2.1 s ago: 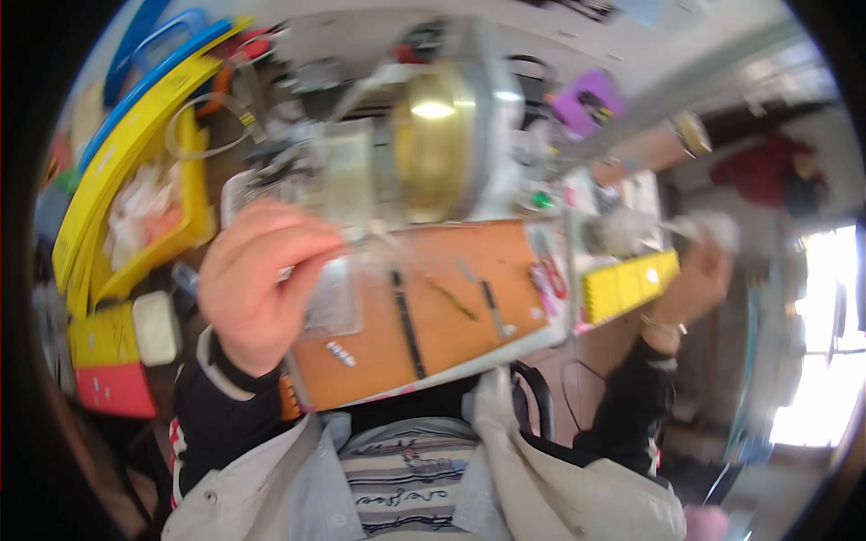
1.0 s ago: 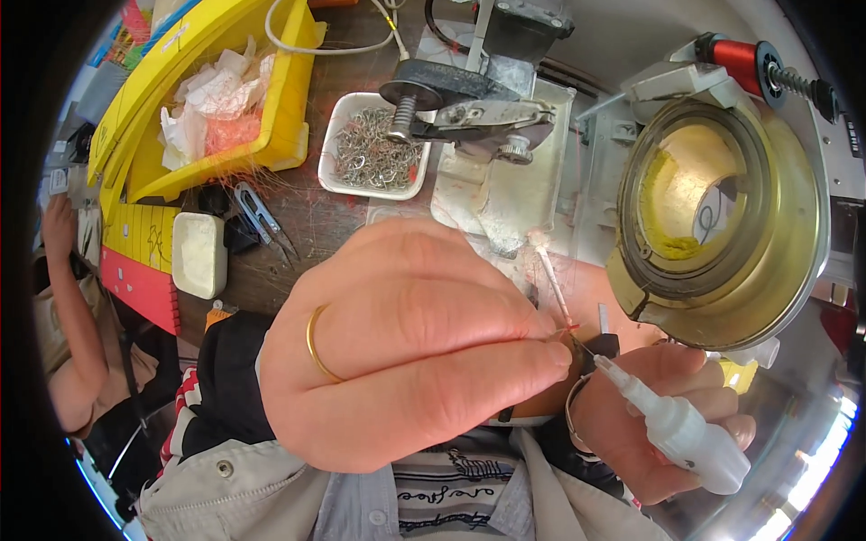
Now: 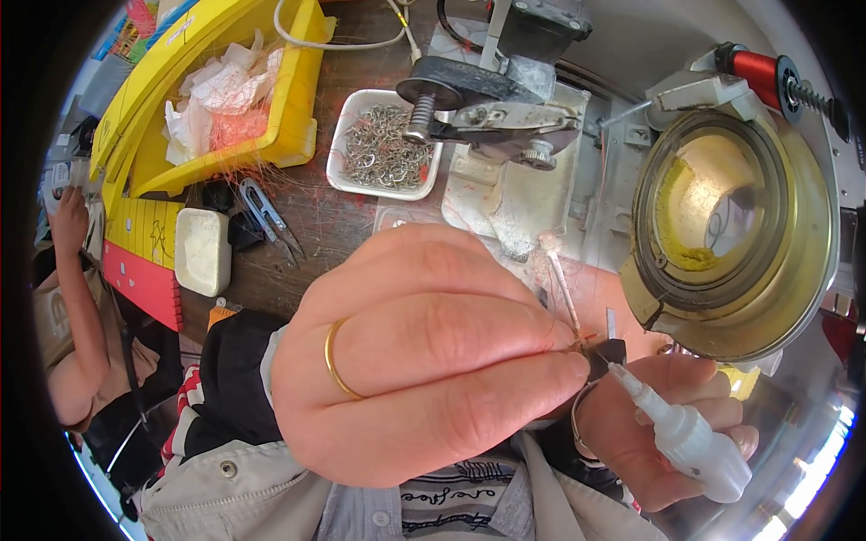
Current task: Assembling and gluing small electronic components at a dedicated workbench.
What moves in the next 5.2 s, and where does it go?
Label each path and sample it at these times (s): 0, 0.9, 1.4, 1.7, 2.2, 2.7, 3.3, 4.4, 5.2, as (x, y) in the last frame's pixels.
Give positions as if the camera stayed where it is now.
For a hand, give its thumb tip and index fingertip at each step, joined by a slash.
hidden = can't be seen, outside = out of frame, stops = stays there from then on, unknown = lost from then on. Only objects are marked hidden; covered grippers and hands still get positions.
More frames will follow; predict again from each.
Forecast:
small white glue bottle: (694, 445) (777, 501) (793, 344) (790, 358) stops
long black flat blade: (534, 409) (534, 409) (534, 409) (534, 409) (534, 409) (542, 392) (660, 474) (617, 395) (526, 376)
thin fishing line with small hooks: (589, 346) (538, 283) (523, 276) (556, 277) (551, 276) (584, 277) (595, 308) (590, 310) (586, 301)
left hand: (528, 375)/(550, 372) (494, 275)/(509, 283) (491, 259)/(504, 270) (517, 262)/(536, 273) (488, 265)/(526, 276) (523, 270)/(552, 272) (533, 305)/(555, 318) (544, 323)/(564, 325) (543, 288)/(567, 283)
right hand: (684, 509)/(740, 429) (774, 492)/(792, 464) (785, 360)/(791, 350) (690, 401)/(706, 388) (607, 394)/(622, 388) (536, 404)/(537, 376) (671, 508)/(661, 469) (594, 447)/(592, 424) (589, 414)/(599, 385)

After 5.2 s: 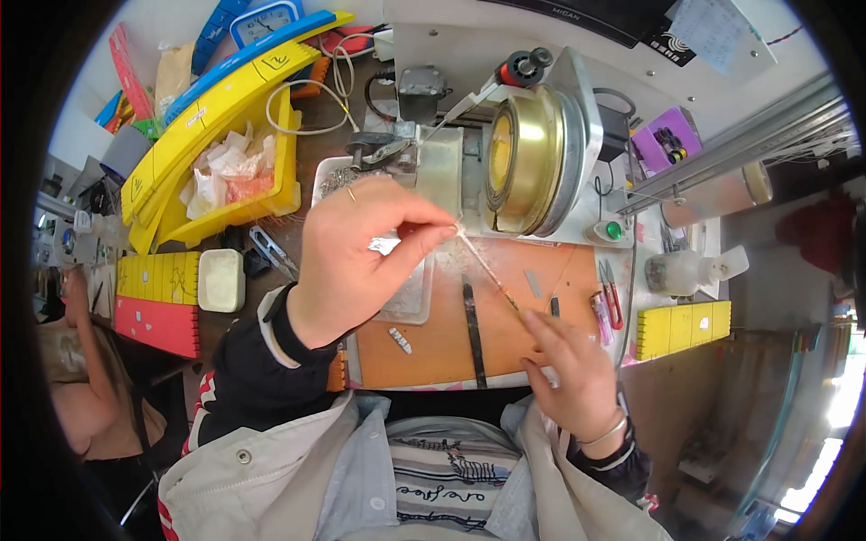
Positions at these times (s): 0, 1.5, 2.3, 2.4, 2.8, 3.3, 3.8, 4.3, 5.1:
thin fishing line with small hooks: (459, 226) (413, 243) (593, 178) (597, 181) (601, 176) (597, 175) (694, 252) (591, 369) (637, 370)
left hand: (434, 227)/(439, 215) (374, 246)/(385, 222) (409, 226)/(407, 210) (427, 203)/(433, 188) (468, 187)/(469, 172) (452, 177)/(450, 181) (456, 188)/(461, 171) (486, 407)/(513, 414) (494, 493)/(529, 483)
right hand: (540, 357)/(528, 319) (658, 275)/(664, 255) (597, 190)/(603, 186) (602, 193)/(606, 181) (601, 187)/(603, 174) (596, 185)/(599, 171) (691, 251)/(688, 235) (589, 365)/(611, 340) (639, 352)/(632, 327)

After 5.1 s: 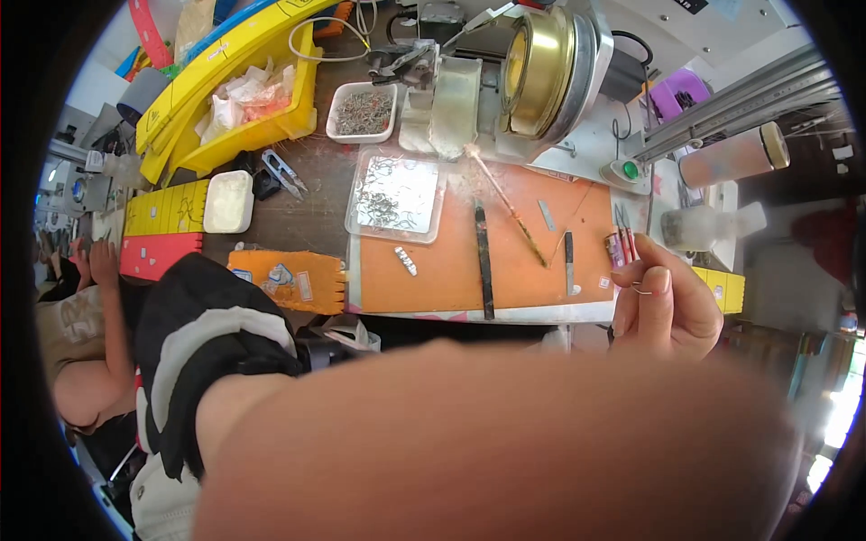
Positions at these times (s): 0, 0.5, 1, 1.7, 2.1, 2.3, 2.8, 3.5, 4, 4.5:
thin fishing line with small hooks: (641, 289) (600, 293) (588, 292) (580, 294) (596, 291) (605, 271) (601, 290) (456, 181) (517, 177) (517, 141)
left hand: (469, 400)/(512, 385) (365, 439)/(378, 432) (404, 389)/(423, 364) (401, 337)/(395, 295) (415, 335)/(405, 287) (425, 351)/(412, 304) (563, 304)/(586, 273) (423, 183)/(427, 181) (426, 181)/(423, 174) (439, 166)/(438, 165)
right hand: (643, 268)/(634, 242) (599, 270)/(592, 247) (587, 270)/(580, 247) (578, 271)/(572, 246) (596, 268)/(585, 246) (604, 247)/(591, 224) (588, 270)/(592, 235) (632, 215)/(667, 152) unknown

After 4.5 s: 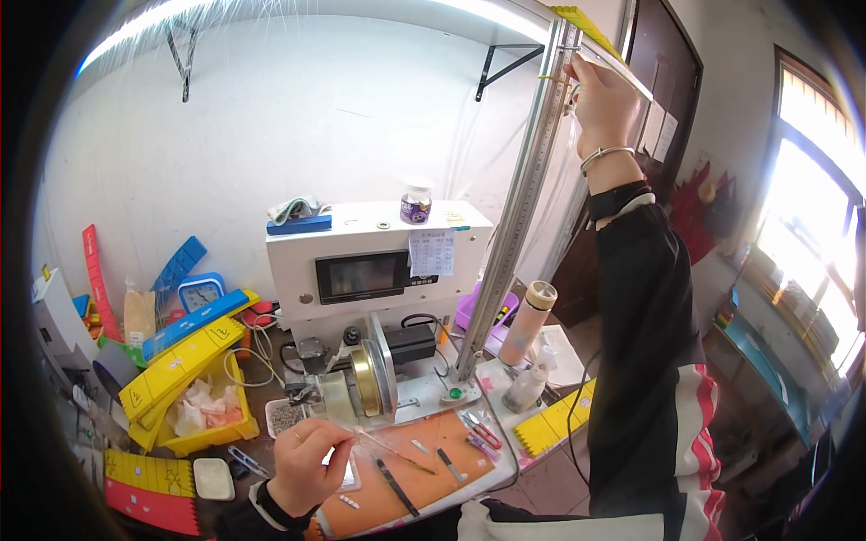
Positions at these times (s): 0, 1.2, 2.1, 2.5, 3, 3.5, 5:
thin fishing line with small hooks: (359, 431) (452, 445) (434, 481) (558, 515) (580, 504) (535, 452) (545, 451)
left hand: (348, 440)/(347, 440) (429, 454)/(434, 444) (430, 482)/(431, 481) (548, 516)/(556, 511) (572, 501)/(580, 494) (528, 458)/(534, 450) (526, 465)/(545, 442)
right hand: (572, 57)/(569, 67) (479, 441)/(467, 429) (591, 479)/(583, 474) (563, 516)/(564, 505) (578, 506)/(579, 503) (663, 442)/(656, 442) (591, 426)/(594, 424)

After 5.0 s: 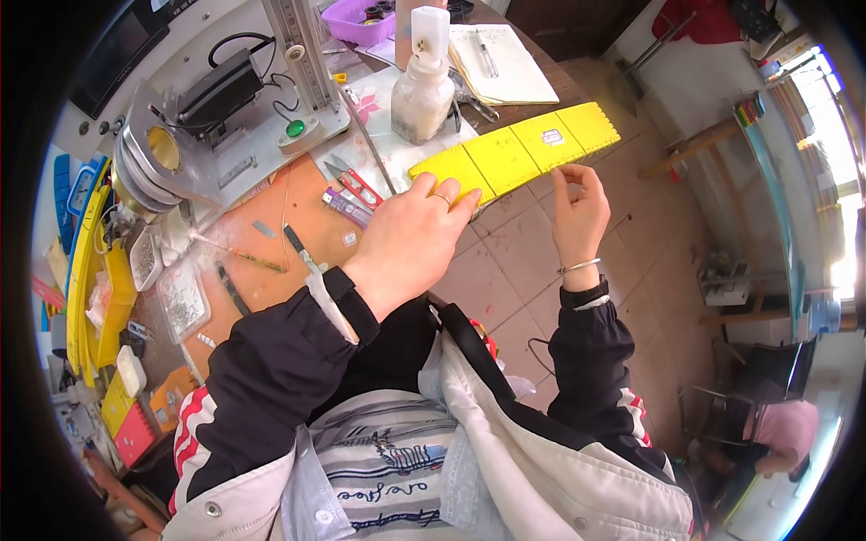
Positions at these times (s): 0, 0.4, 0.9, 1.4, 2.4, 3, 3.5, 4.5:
left hand: (440, 236)/(471, 195) (441, 236)/(470, 195) (404, 247)/(448, 189) (416, 511)/(498, 435) (380, 505)/(498, 471) (395, 505)/(494, 465) (370, 488)/(473, 441) (458, 432)/(536, 382)
right hand: (557, 176)/(563, 172) (549, 167)/(560, 172) (559, 154)/(569, 125) (474, 171)/(473, 129) (442, 213)/(441, 179) (448, 218)/(448, 188) (462, 220)/(460, 193) (565, 179)/(570, 169)

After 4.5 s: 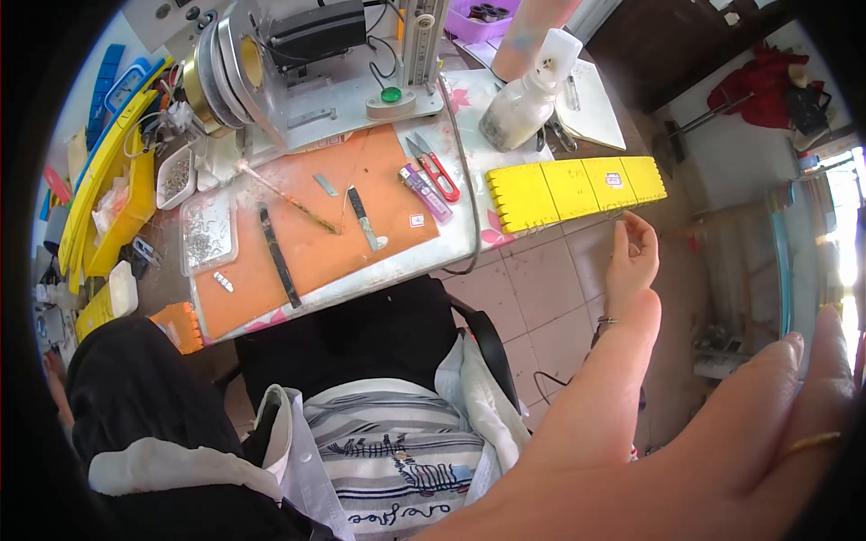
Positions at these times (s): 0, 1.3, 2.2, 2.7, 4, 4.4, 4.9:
left hand: (570, 423)/(613, 390) (577, 394)/(616, 351) (559, 376)/(608, 325) (544, 345)/(595, 297) (510, 318)/(570, 263) (518, 311)/(583, 254) (508, 271)/(576, 218)
right hand: (619, 223)/(624, 215) (615, 229)/(621, 221) (608, 234)/(614, 227) (609, 239)/(615, 232) (609, 243)/(614, 236) (598, 241)/(603, 235) (611, 248)/(616, 242)

